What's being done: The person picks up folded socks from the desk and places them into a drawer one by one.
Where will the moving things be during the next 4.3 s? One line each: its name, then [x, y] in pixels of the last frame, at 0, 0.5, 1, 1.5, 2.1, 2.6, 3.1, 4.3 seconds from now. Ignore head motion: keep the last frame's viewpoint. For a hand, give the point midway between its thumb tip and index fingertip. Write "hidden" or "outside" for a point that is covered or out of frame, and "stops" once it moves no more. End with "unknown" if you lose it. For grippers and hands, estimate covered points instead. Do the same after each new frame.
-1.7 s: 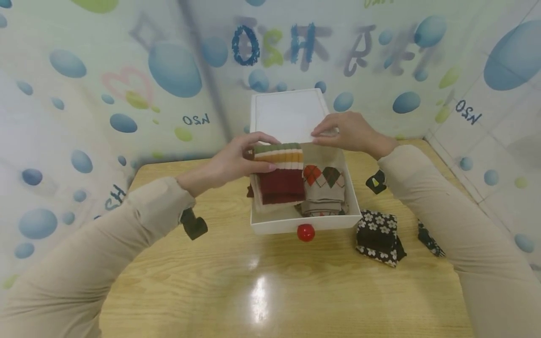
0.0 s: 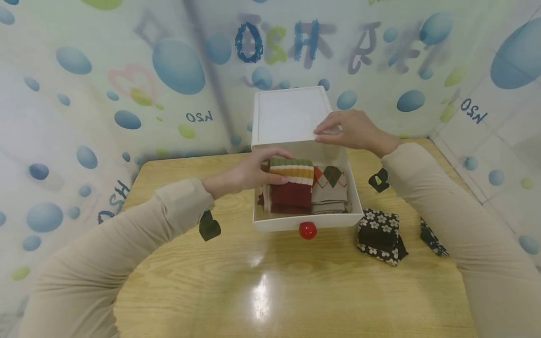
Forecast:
left hand: [287, 169] [288, 171] [289, 165] [286, 154] [274, 134] [260, 139] [238, 168] [279, 244]

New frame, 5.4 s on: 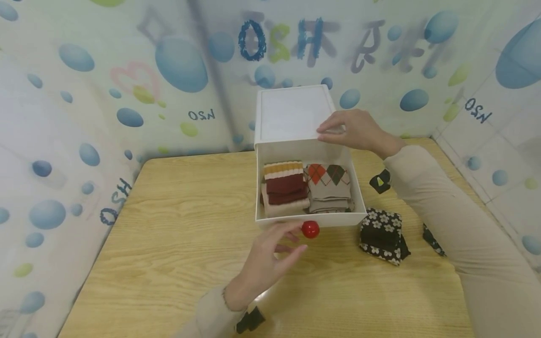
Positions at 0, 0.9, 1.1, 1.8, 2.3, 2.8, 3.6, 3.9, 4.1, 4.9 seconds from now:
white drawer with red knob: [310, 218] [310, 218] [311, 217] [310, 214] [308, 202] [306, 188] [304, 169] [303, 163] [302, 161] [301, 155]
left hand: [300, 239] [307, 236] [306, 234] [306, 228] [303, 214] [303, 198] [300, 174] [299, 169] [298, 166] [297, 159]

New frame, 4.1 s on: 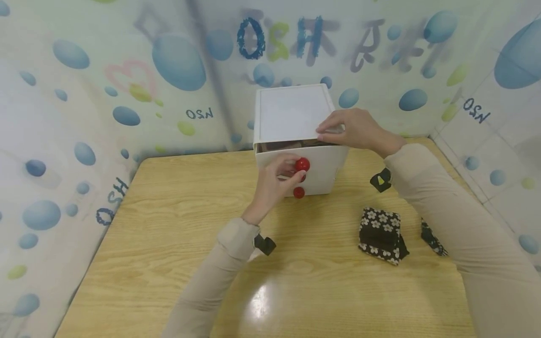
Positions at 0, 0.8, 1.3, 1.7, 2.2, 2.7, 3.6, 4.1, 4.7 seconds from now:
left hand: [298, 166] [297, 159] [296, 156] [295, 157] [294, 159] [279, 143] [265, 138] stops

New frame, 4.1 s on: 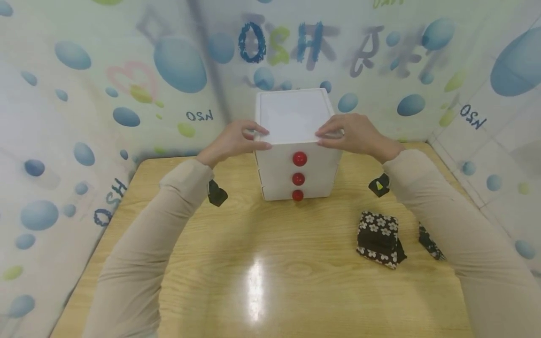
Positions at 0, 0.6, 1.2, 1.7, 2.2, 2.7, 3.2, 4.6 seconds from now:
white drawer with red knob: [298, 177] [298, 177] [298, 177] [298, 177] [298, 177] [298, 177] [297, 178] [305, 215]
right hand: [314, 139] [315, 140] [322, 147] [305, 177] [294, 180] [292, 180] [290, 181] [303, 226]

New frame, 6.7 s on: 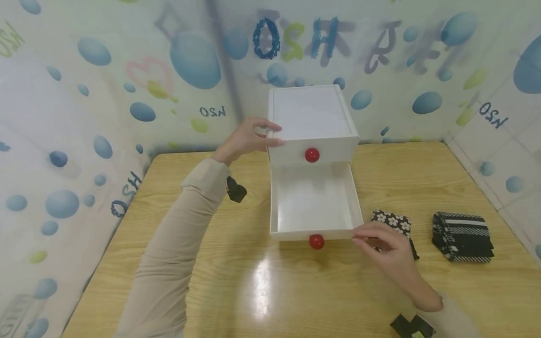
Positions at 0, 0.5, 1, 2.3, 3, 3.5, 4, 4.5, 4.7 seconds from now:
dark floral socks: [392, 227] [392, 227] [392, 227] [389, 237] [388, 238] [389, 237] [392, 237] [398, 230] [401, 221]
right hand: [349, 240] [389, 216] [387, 214] [384, 221] [383, 221] [387, 220] [390, 219] [398, 210] [402, 201]

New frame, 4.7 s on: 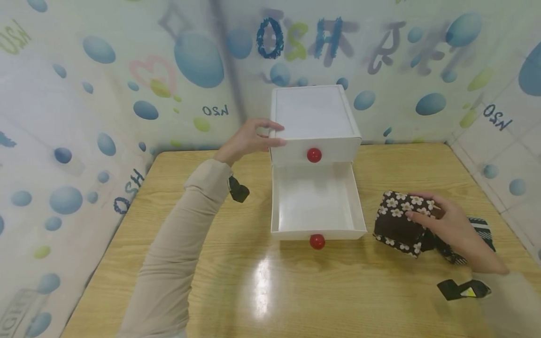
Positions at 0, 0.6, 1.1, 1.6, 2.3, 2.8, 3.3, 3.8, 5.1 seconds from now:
dark floral socks: [403, 223] [401, 190] [365, 181] [330, 185] [305, 196] [303, 198] stops
right hand: [404, 202] [403, 169] [365, 160] [329, 165] [305, 177] [302, 179] [299, 180] [299, 179] [323, 190]

